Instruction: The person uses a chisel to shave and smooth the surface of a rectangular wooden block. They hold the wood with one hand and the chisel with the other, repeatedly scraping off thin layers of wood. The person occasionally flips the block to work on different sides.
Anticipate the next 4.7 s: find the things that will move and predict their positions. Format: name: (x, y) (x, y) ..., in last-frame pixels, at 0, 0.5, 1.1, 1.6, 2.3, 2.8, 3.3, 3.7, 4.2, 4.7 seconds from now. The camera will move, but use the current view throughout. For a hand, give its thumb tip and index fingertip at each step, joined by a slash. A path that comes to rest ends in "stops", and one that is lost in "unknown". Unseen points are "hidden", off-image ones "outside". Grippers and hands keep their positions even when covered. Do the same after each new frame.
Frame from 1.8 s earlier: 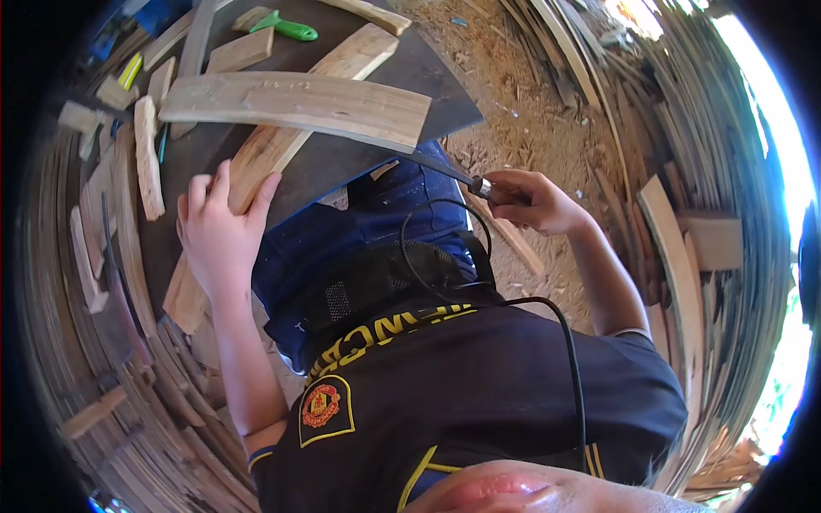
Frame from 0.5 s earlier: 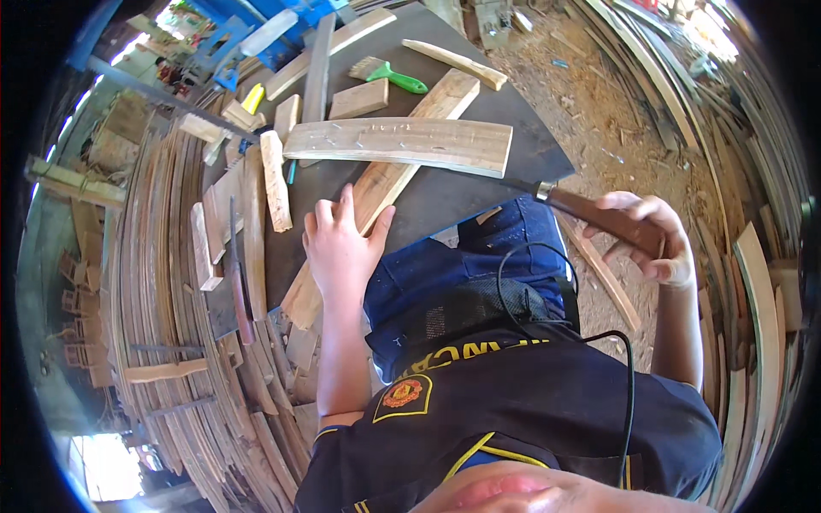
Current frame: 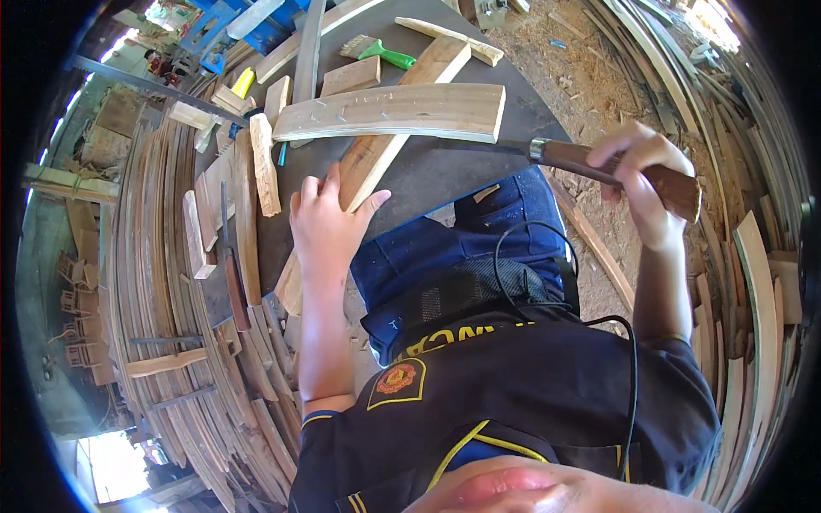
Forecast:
long chisel with brown wooden handle: (535, 150) (575, 109) (568, 96) (543, 114) (551, 133) (546, 154) (524, 101) (508, 110) (553, 177) (546, 181)
curved rectangular wooden block with nails: (390, 110) (378, 95) (379, 71) (380, 110) (375, 102) (373, 107) (371, 117) (361, 135) (358, 137) (356, 160)
long orange-brown wooden plank: (362, 164) (329, 167) (296, 153) (323, 180) (317, 176) (319, 182) (340, 184) (354, 198) (356, 196) (379, 210)
left hand: (385, 193)/(334, 167) (347, 182)/(300, 167) (296, 185)/(274, 148) (308, 213)/(305, 169) (318, 194)/(301, 175) (323, 200)/(302, 185) (319, 210)/(313, 192) (331, 222)/(324, 208) (332, 222)/(325, 205) (385, 234)/(348, 200)
right hand: (630, 184)/(628, 175) (773, 179)/(729, 180) (772, 194)/(752, 189) (726, 133)/(709, 170) (762, 220)/(709, 251) (757, 275)/(704, 298) (774, 160)/(743, 212) (772, 179)/(739, 187) (721, 305)/(691, 284) (698, 239)/(674, 234)

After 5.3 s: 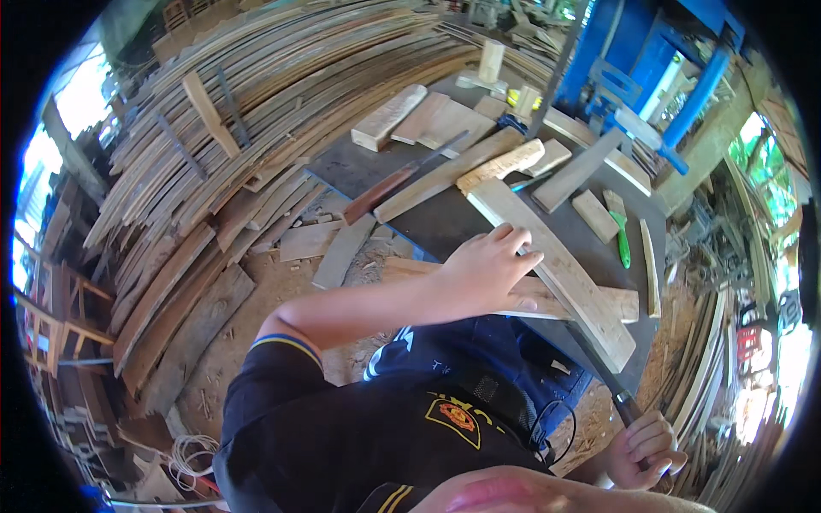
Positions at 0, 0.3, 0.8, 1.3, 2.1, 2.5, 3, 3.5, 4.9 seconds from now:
long chisel with brown wooden handle: (618, 394) (613, 392) (621, 394) (620, 395) (643, 393) (643, 388) (653, 416) (639, 382) (633, 381)
curved rectangular wooden block with nails: (555, 265) (556, 266) (555, 266) (564, 268) (564, 287) (561, 282) (563, 292) (560, 310) (561, 312)
left hand: (527, 309)/(535, 254) (480, 235)/(506, 194) (489, 224)/(506, 177) (547, 278)/(574, 234) (553, 315)/(593, 283) (555, 314)/(590, 280) (549, 326)/(589, 296) (539, 344)/(580, 318) (542, 347)/(579, 313)
right hand: (666, 467)/(648, 465) (649, 470)/(636, 460) (658, 460)/(645, 455) (655, 465)/(646, 463) (665, 447)/(653, 447) (678, 445)/(674, 430) (708, 446)/(699, 450) (696, 412)/(685, 416) (688, 401)/(679, 406)

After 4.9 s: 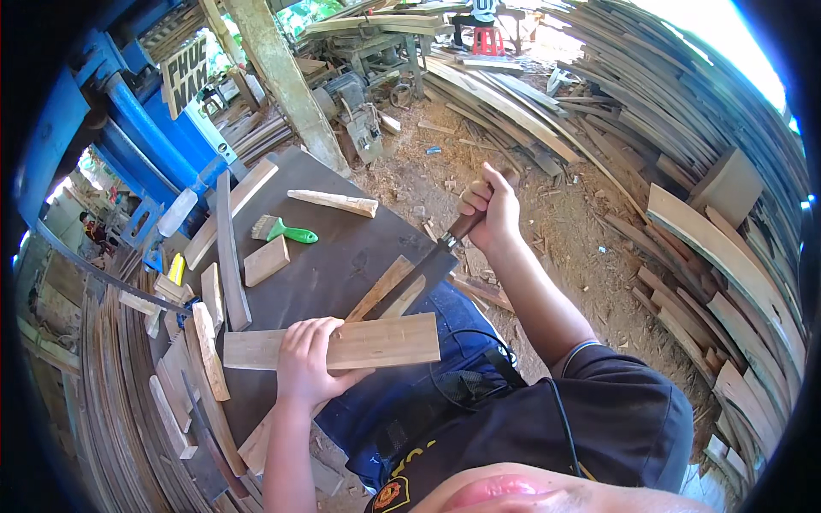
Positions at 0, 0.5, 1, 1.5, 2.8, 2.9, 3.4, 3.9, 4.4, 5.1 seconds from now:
long chisel with brown wooden handle: (443, 244) (444, 240) (441, 232) (433, 216) (441, 219) (444, 217) (437, 225) (434, 222) (427, 224) (432, 236)
left hand: (369, 366)/(338, 324) (372, 368)/(342, 323) (375, 361)/(346, 318) (380, 361)/(350, 312) (383, 359)/(348, 314) (384, 358)/(349, 314) (383, 359)/(347, 315) (382, 360)/(345, 320) (376, 365)/(340, 321) (371, 364)/(334, 322)
right hand: (489, 165)/(492, 179) (476, 165)/(482, 182) (462, 154)/(473, 172) (449, 130)/(460, 151) (459, 142)/(471, 162) (462, 140)/(474, 160) (454, 150)/(465, 167) (453, 141)/(462, 161) (443, 148)/(450, 161) (458, 160)/(466, 170)

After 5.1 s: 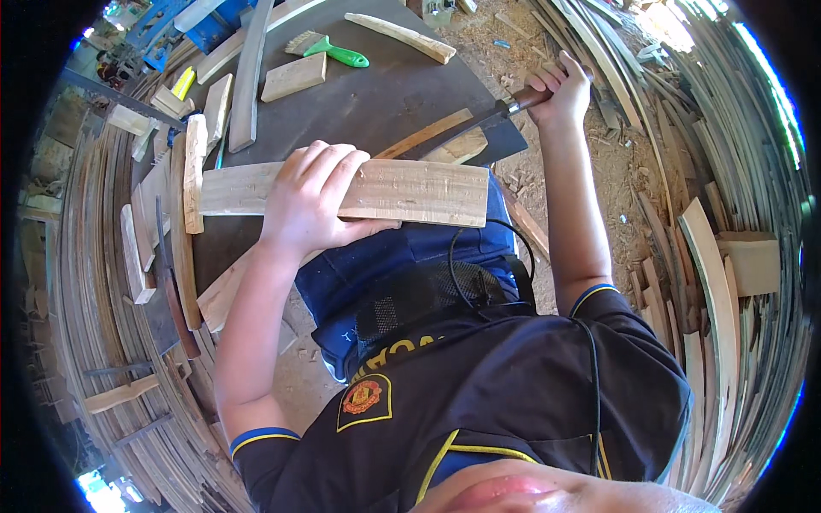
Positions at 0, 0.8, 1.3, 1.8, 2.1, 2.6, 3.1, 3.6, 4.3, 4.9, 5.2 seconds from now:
long chisel with brown wooden handle: (498, 112) (551, 140) (608, 138) (601, 148) (595, 150) (609, 154) (611, 150) (603, 105) (613, 128) stops
curved rectangular wooden block with nails: (344, 190) (375, 181) (382, 176) (407, 185) (406, 184) (401, 183) (402, 188) (405, 189) (372, 200) (363, 198) (362, 196)
long orange-brown wooden plank: (333, 212) (361, 206) stops
left hand: (386, 221)/(362, 157) (427, 222)/(419, 153) (433, 222)/(426, 152) (469, 240)/(473, 170) (475, 226)/(472, 159) (480, 207)/(460, 143) (486, 199)/(463, 139) (485, 197)/(471, 136) (490, 201)/(474, 140) (496, 195)/(472, 142) (495, 195)/(472, 143)
right hand: (559, 55)/(564, 68) (618, 99)/(619, 121) (679, 134)/(669, 152) (679, 142)/(667, 150) (676, 143)/(663, 151) (687, 135)/(683, 155) (698, 120)/(697, 135) (679, 41)/(685, 59) (672, 79)/(672, 101) (665, 93)/(664, 114) (660, 97)/(660, 119)

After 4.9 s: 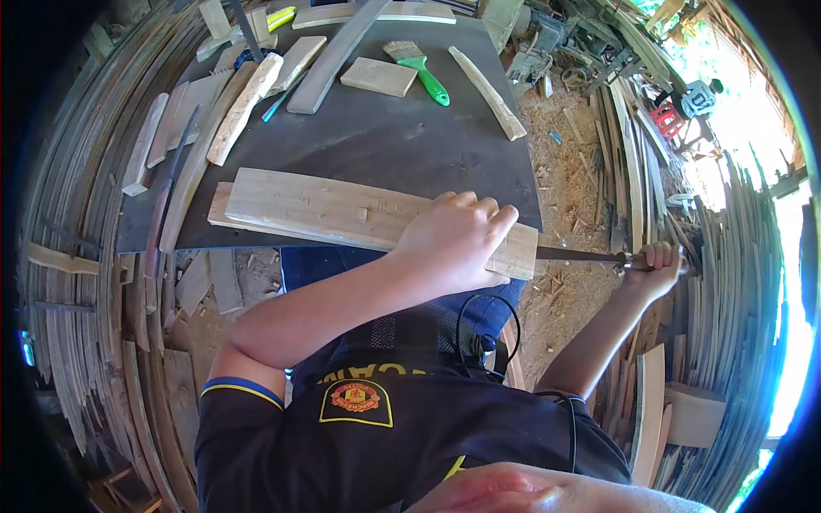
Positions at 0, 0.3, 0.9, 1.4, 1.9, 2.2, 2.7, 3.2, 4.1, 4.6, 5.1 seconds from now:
long chisel with brown wooden handle: (616, 258) (614, 259) (611, 259) (616, 257) (618, 264) (623, 283) (611, 290) (613, 300) (592, 271) (598, 257) (586, 252)
curved rectangular wooden block with nails: (385, 219) (384, 217) (389, 211) (391, 208) (389, 209) (387, 212) (406, 223) (417, 225) (397, 221) stops
left hand: (499, 274)/(503, 221) (498, 274)/(503, 221) (500, 258)/(502, 230) (514, 255)/(516, 236) (507, 258)/(513, 235) (509, 255)/(515, 234) (499, 253)/(510, 227) (491, 256)/(514, 216) (496, 270)/(513, 227) (495, 271)/(510, 228) (497, 267)/(515, 223)
right hand: (680, 247)/(670, 265) (673, 249)/(664, 267) (661, 249)/(652, 267) (670, 250)/(653, 262) (686, 261)/(666, 272) (689, 280)/(670, 288) (678, 303)/(659, 298) (678, 312)/(659, 305) (653, 259)/(639, 273) (654, 237)/(641, 251) (640, 232)/(631, 245)

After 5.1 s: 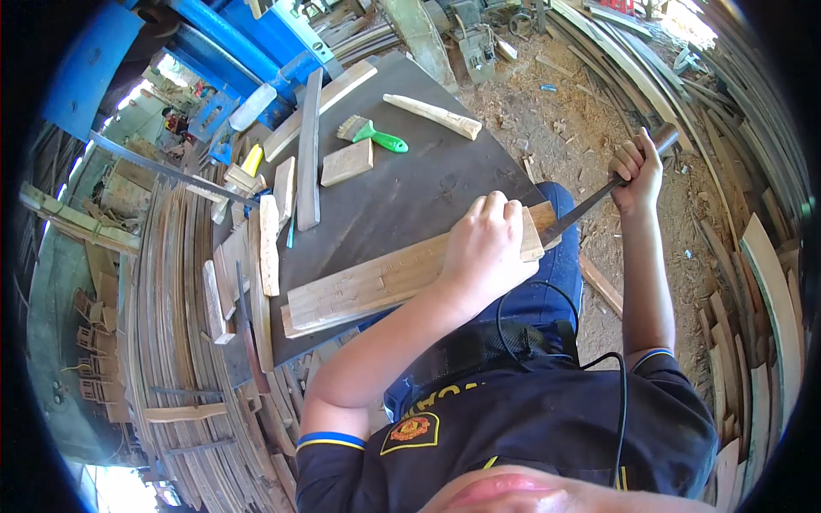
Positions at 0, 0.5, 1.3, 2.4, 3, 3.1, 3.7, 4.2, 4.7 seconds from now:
long chisel with brown wooden handle: (609, 186) (610, 184) (629, 190) (583, 177) (587, 178) (589, 180) (590, 189) (597, 193) (604, 192)
right hand: (643, 129)/(643, 148) (642, 132)/(641, 152) (669, 144)/(664, 166) (606, 125)/(608, 149) (613, 123)/(613, 149) (621, 125)/(619, 151) (623, 138)/(620, 158) (632, 150)/(628, 172) (644, 142)/(638, 167)

